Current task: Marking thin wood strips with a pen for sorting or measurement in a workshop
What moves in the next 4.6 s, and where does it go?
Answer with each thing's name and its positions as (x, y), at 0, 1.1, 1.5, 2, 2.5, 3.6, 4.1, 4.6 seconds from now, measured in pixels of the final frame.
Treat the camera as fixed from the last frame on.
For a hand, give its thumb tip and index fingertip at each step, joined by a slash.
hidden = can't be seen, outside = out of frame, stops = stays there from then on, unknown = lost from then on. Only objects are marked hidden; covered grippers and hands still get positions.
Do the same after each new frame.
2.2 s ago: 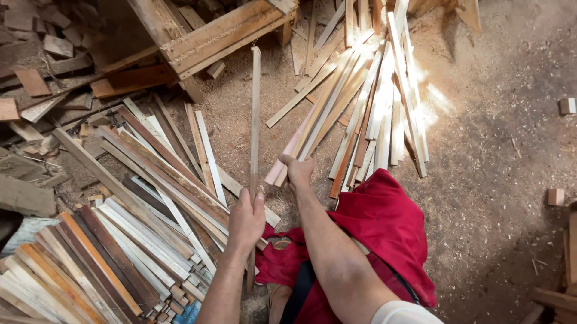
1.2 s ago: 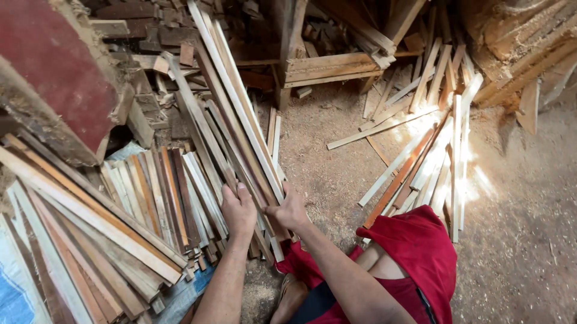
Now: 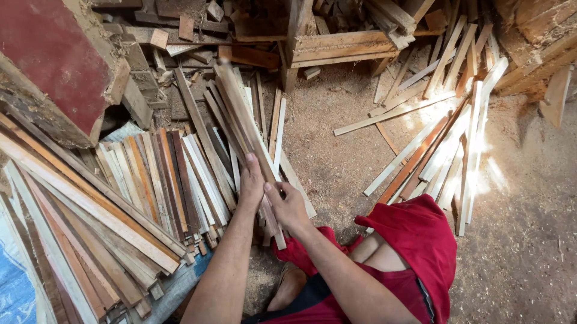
grey-brown wood strip with dark end: (249, 135) (234, 92) (153, 151) (151, 166) (122, 174) (125, 164) (118, 149) (113, 140)
yellow-orange wood strip: hidden (159, 128) (159, 142) (159, 159) (131, 165) (135, 156) (122, 137) (120, 129)
dark green pen: (280, 192) (295, 182) (285, 193) (289, 195) (302, 187) (287, 201) (289, 182) (276, 202)
left hand: (254, 151)/(267, 157) (232, 169)/(228, 151) (259, 199)/(249, 177) (243, 195)/(234, 179) (207, 190)/(198, 173) (227, 192)/(217, 175) (253, 205)/(242, 187) (266, 214)/(255, 194)
right hand: (267, 188)/(270, 190) (276, 192)/(287, 169) (268, 210)/(268, 190) (274, 210)/(272, 195) (280, 192)/(287, 169) (277, 207)/(272, 189) (312, 166)/(283, 163) (255, 188)/(254, 211)

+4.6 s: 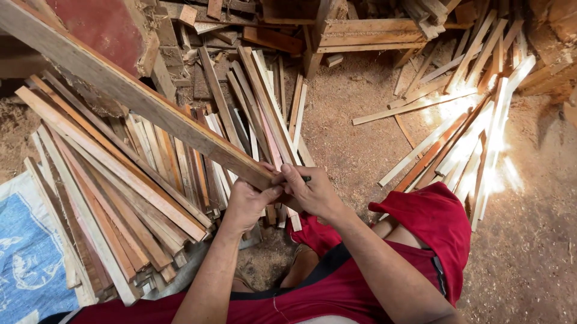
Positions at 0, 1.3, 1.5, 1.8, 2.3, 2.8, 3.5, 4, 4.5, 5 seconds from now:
grey-brown wood strip with dark end: (149, 106) (148, 137) (151, 127) (144, 108) (224, 139) (229, 141) (193, 133) (189, 142) (196, 142) (213, 155)
yellow-orange wood strip: (155, 96) (152, 126) (156, 116) (149, 98) (224, 128) (230, 130) (197, 121) (193, 130) (199, 133) (215, 145)
dark green pen: (300, 179) (320, 185) (303, 173) (315, 187) (290, 162) (294, 166) (302, 177) (303, 182) (305, 185) (312, 183)
left hand: (287, 191)/(277, 171) (255, 169)/(240, 149) (272, 179)/(260, 160) (246, 165)/(242, 144) (293, 189)/(285, 185) (289, 191)/(289, 190) (273, 191)/(275, 188) (271, 185)/(268, 169) (262, 174)/(257, 154) (209, 137)/(199, 137)
right hand: (281, 164)/(277, 186) (312, 178)/(314, 197) (286, 183)/(292, 163) (299, 199)/(298, 189) (274, 152)/(260, 149) (278, 155)/(266, 157) (287, 170)/(275, 178) (289, 177)/(282, 184) (285, 180)/(284, 184) (292, 178)/(293, 184)

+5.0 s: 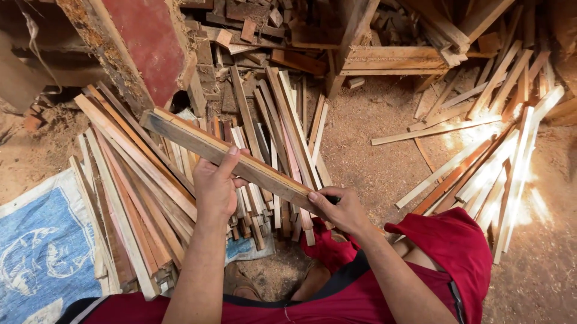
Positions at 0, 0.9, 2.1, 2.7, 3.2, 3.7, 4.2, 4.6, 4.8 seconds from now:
grey-brown wood strip with dark end: (239, 166) (249, 164) (254, 177) (247, 173) (207, 163) (148, 187) (135, 192) (201, 126) (273, 122)
yellow-orange wood strip: (242, 156) (253, 154) (253, 165) (249, 161) (209, 153) (168, 164) (136, 162) stops
dark green pen: (330, 199) (301, 156) (287, 173) (300, 174) (328, 197) hidden hidden hidden hidden
left hand: (237, 148)/(228, 148) (302, 194)/(296, 192) (297, 192)/(298, 195) (292, 193)/(289, 181) (237, 172)/(228, 152) (158, 189)/(169, 193) (140, 190)/(148, 194) (246, 165)/(248, 166) (282, 178)/(278, 172)
right hand: (311, 192)/(311, 198) (298, 155)/(282, 146) (271, 171)/(259, 171) (282, 172)/(273, 172) (315, 197)/(310, 191) (238, 206)/(233, 211) (194, 198)/(194, 189) (285, 215)/(287, 192) (312, 195)/(320, 182)

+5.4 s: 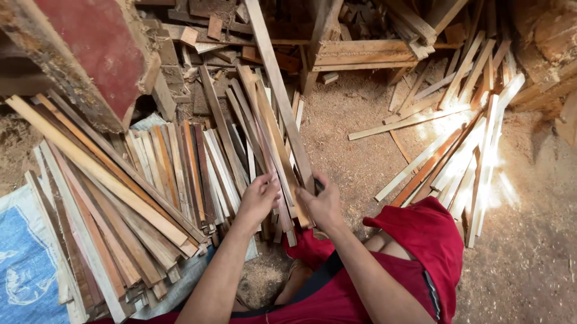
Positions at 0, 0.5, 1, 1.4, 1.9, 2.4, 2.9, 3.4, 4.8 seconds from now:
grey-brown wood strip with dark end: (280, 95) (239, 108) (222, 128) (225, 130) (209, 141) (196, 159) (161, 159) (163, 157) (141, 164)
pale beige wood strip: hidden (219, 135) (197, 152) (198, 155) (197, 149) (197, 155) (165, 151) (166, 148) (144, 154)
light tan wood strip: (282, 153) (269, 134) stops
dark green pen: (318, 186) (311, 209) (305, 209) (307, 207) (305, 205) (303, 208) (316, 191) (305, 195) (308, 207)
left hand: (277, 182)/(269, 178) (271, 192)/(267, 177) (236, 169)/(250, 179) (201, 164)/(230, 162) (274, 207)/(277, 195) (274, 200)/(270, 185) (241, 190)/(235, 173) (267, 198)/(257, 180) (258, 199)/(243, 179)
right hand: (298, 191)/(309, 173) (294, 213)/(302, 188) (290, 217)/(296, 194) (292, 218)/(298, 193) (292, 218)/(296, 194) (291, 220)/(292, 201) (318, 191)/(311, 185) (318, 178)/(302, 178) (299, 200)/(292, 201)

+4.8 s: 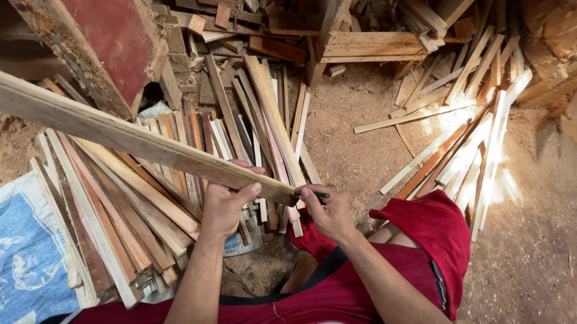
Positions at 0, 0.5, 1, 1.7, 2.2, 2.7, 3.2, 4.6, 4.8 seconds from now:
grey-brown wood strip with dark end: (149, 148) (146, 157) (144, 152) (139, 128) (151, 128) (152, 145) (185, 157) (216, 164) (235, 167)
pale beige wood strip: (151, 139) (148, 147) (147, 140) (144, 113) (156, 117) (156, 134) (189, 146) (220, 154) (240, 155)
dark green pen: (313, 195) (319, 189) (319, 187) (300, 177) (296, 186) (306, 187) (306, 181) (303, 174) (288, 154)
left hand: (264, 186)/(249, 166) (246, 179)/(229, 161) (255, 184)/(240, 166) (269, 192)/(261, 171) (281, 197)/(275, 183) (262, 191)/(253, 171) (256, 187)/(249, 168) (278, 204)/(274, 185) (295, 204)/(286, 208)
right hand: (304, 188)/(297, 190) (312, 185)/(304, 185) (310, 183)/(302, 182) (289, 172)/(274, 168) (278, 179)/(267, 178) (293, 185)/(287, 175) (298, 177)/(291, 166) (292, 169)/(281, 159) (283, 154)/(262, 141)

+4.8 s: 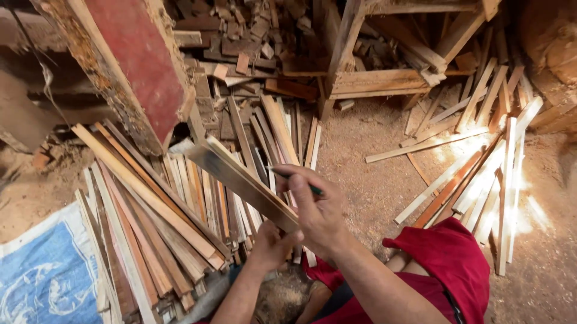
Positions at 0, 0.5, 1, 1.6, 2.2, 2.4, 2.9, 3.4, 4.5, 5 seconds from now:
grey-brown wood strip with dark end: (252, 195) (269, 204) (283, 212) (277, 205) (246, 195) (250, 192) (219, 197) (202, 202) (174, 206) (259, 209)
pale beige wood strip: (257, 184) (262, 178) (291, 206) (282, 190) (249, 185) (254, 181) (219, 184) (203, 179) (136, 215) (136, 215)
dark green pen: (298, 182) (278, 179) (284, 165) (301, 181) (297, 206) (293, 197) (321, 226) (304, 232) (236, 253) (309, 212)
left hand: (308, 231)/(301, 235) (304, 236)/(297, 250) (309, 238)/(304, 237) (309, 237)/(302, 240) (292, 227)/(292, 227) (298, 223)/(295, 227) (255, 210)/(246, 184) (228, 211)/(223, 199) (181, 199)/(186, 199) (258, 202)/(252, 188)
right hand: (293, 182)/(276, 171) (264, 181)/(254, 170) (268, 165)/(258, 151) (282, 178)/(270, 181) (281, 206)/(272, 208) (273, 191)/(264, 190) (304, 225)/(301, 223) (288, 230)/(283, 231) (213, 279)/(220, 244) (299, 220)/(308, 210)

